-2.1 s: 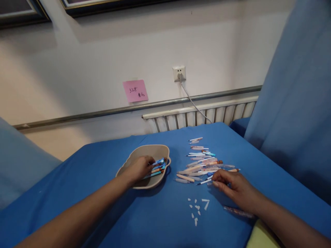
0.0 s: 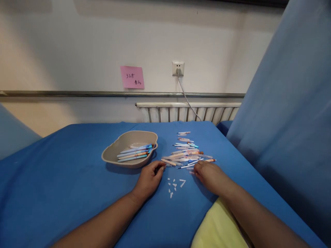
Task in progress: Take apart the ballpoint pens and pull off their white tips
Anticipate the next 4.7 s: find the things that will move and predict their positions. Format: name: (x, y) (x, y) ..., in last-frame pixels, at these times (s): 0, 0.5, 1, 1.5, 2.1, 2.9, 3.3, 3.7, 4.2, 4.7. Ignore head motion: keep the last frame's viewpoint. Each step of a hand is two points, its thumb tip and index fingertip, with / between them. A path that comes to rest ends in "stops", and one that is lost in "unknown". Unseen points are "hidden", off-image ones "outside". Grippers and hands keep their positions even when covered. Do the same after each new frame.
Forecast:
pink patterned pen barrel: (193, 173) (192, 181) stops
translucent grey pen grip section: (165, 166) (165, 166) (166, 168) (168, 172) stops
white pen refill with dark tip: (187, 166) (186, 166) (187, 168) (187, 168) (189, 171) (187, 173) (185, 173) (186, 173) (189, 180) (187, 183)
peach pen grip section: (169, 162) (169, 162) (167, 166) (172, 168) (170, 165) stops
left hand: (164, 167)/(167, 166) (163, 169)/(168, 162) (163, 171)/(167, 168) (166, 172)/(170, 167) (168, 175)/(171, 171) (167, 172)/(168, 172) (168, 173)/(168, 174) stops
right hand: (197, 174)/(196, 176) (194, 168)/(191, 167) (196, 170)/(196, 170) (194, 170)/(194, 170) (194, 173)/(195, 173) (195, 176)/(196, 175) (192, 174)/(193, 174) (194, 172)/(194, 175) (195, 175)/(196, 174) (192, 179)/(191, 179)

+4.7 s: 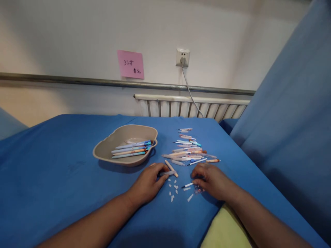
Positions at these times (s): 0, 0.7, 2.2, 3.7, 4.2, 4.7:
pink patterned pen barrel: (200, 191) (200, 191) (200, 191) (204, 191) (201, 191) (199, 176)
translucent grey pen grip section: (167, 174) (168, 174) (172, 177) (172, 183) (171, 181) (171, 180)
white pen refill with dark tip: (189, 185) (190, 177) (189, 176) (183, 176) (181, 174) (182, 177)
left hand: (169, 175)/(171, 175) (168, 179)/(171, 173) (174, 180)/(177, 178) (181, 185)/(184, 184) (178, 182)/(182, 176) (175, 182)/(183, 180)
right hand: (195, 181)/(193, 180) (204, 177)/(201, 180) (197, 177)/(190, 176) (201, 180)/(201, 177) (209, 190)/(206, 191) (205, 177)/(204, 180)

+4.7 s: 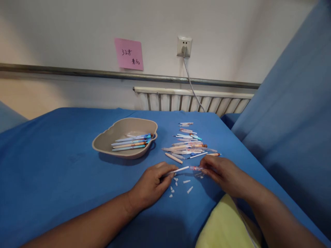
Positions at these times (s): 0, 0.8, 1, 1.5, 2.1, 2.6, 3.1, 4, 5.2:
pink patterned pen barrel: (198, 169) (200, 167) (197, 170) (189, 175) (187, 177) (187, 178) (187, 171) stops
translucent grey pen grip section: (170, 173) (171, 175) (172, 176) (172, 179) (170, 179) (172, 179) (173, 172) (174, 172) (169, 170)
left hand: (174, 174)/(182, 172) (174, 176)/(181, 177) (174, 177)/(182, 177) (175, 182)/(183, 175) (177, 183)/(179, 178) (175, 185)/(179, 180) (173, 169)/(171, 178) (175, 172)/(170, 176) (177, 179)/(172, 168)
right hand: (204, 170)/(204, 173) (205, 167)/(204, 171) (202, 169)/(201, 173) (195, 174)/(192, 177) (188, 180)/(186, 180) (185, 180)/(184, 182) (190, 173)/(186, 175) stops

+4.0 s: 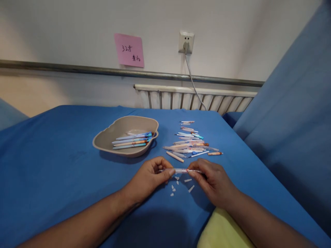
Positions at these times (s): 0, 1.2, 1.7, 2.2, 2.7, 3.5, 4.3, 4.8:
pink patterned pen barrel: (188, 171) (188, 169) (188, 170) (188, 171) (194, 163) (189, 164) (191, 164) (180, 152)
translucent grey pen grip section: (176, 171) (171, 169) (172, 171) (177, 170) (175, 167) (172, 170) (177, 172) (171, 164)
left hand: (177, 171)/(171, 174) (178, 178)/(174, 167) (179, 175)/(172, 173) (176, 167)/(170, 177) (176, 170)/(171, 172) (177, 173)/(177, 172) (180, 177)/(179, 180) (173, 166)/(174, 168)
right hand: (191, 173)/(188, 174) (192, 172)/(188, 173) (192, 173)/(188, 174) (192, 174)/(189, 175) (195, 165)/(197, 159) (200, 160)/(192, 160) (203, 153)/(201, 158) (225, 136)/(223, 142)

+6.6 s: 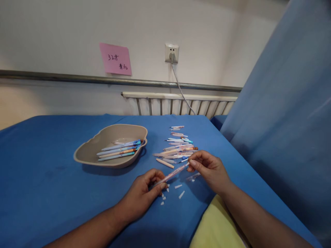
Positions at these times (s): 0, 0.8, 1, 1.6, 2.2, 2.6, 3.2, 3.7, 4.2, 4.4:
pink patterned pen barrel: (177, 171) (176, 169) (172, 164) (164, 160) (174, 169) (173, 174) (173, 172) (128, 147) hidden hidden
translucent grey pen grip section: (163, 180) (165, 179) (162, 179) (156, 185) (162, 192) (161, 202) (160, 199) hidden hidden hidden
left hand: (168, 184)/(166, 184) (167, 181)/(169, 188) (165, 176)/(167, 183) (162, 173)/(162, 178) (170, 182)/(168, 186) (171, 186)/(169, 190) (171, 184)/(170, 188) (118, 149)/(118, 149) (123, 144)/(124, 140) (156, 168)/(161, 163)
right hand: (189, 161)/(191, 163) (188, 161)/(190, 167) (188, 161)/(189, 169) (183, 175)/(185, 178) (183, 171)/(181, 160) (180, 175)/(176, 162) (182, 173)/(180, 160) (185, 169)/(181, 163) (197, 155)/(193, 153) (197, 157)/(194, 156)

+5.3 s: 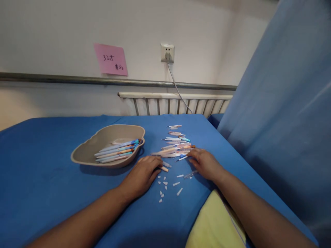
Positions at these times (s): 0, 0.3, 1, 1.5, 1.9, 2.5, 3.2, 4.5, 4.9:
peach pen grip section: (163, 168) (162, 170) (161, 167) (159, 166) (158, 169) (160, 173) (167, 183) (160, 173) (161, 177)
white pen refill with blue tip: (183, 158) (183, 159) (188, 162) (182, 156) (177, 164) (175, 169) (178, 179) (167, 169) (169, 172)
clear pen barrel: (191, 174) (191, 174) (191, 174) (191, 174) (191, 174) (191, 174) hidden (189, 175) (183, 166)
left hand: (162, 171)/(165, 170) (161, 171)/(163, 171) (162, 168)/(163, 169) (161, 168)/(165, 165) (161, 170)/(164, 171) (164, 174)/(169, 173) (170, 185)/(176, 185) (166, 173)/(166, 178) (166, 176)/(167, 181)
right hand: (192, 160)/(187, 157) (191, 161)/(187, 157) (196, 163)/(193, 163) (191, 160)/(187, 161) (186, 163)/(184, 166) (184, 167)/(181, 171) (174, 188)/(168, 173) (198, 174)/(191, 173) (189, 172)/(185, 170)

